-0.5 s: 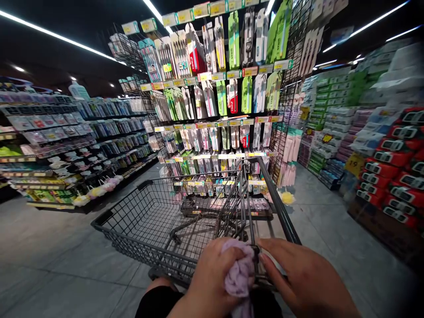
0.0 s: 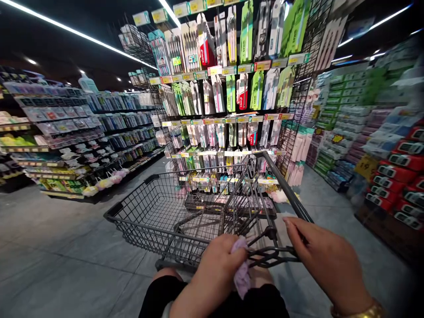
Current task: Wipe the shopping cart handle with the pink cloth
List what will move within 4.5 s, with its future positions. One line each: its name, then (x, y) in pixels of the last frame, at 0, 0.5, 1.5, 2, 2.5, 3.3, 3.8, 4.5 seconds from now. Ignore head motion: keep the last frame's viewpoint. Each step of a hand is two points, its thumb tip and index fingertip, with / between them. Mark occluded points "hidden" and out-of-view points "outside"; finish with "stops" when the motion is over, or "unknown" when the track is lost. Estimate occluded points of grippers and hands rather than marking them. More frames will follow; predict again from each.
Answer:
pink cloth: (241, 267) (253, 260) (206, 262) (221, 269) (201, 267) (205, 262) (187, 251) (195, 255)
left hand: (244, 263)/(244, 255) (254, 255)/(256, 232) (212, 248)/(204, 246) (220, 255)/(217, 253) (203, 251)/(199, 247) (220, 289)/(214, 247) (193, 243)/(188, 241) (200, 252)/(197, 242)
right hand: (288, 227)/(286, 222) (267, 222)/(278, 230) (286, 241)/(287, 232) (221, 247)/(222, 244) (218, 248)/(231, 256) (221, 249)/(234, 257) (220, 249)/(233, 258) (222, 252)/(236, 259)

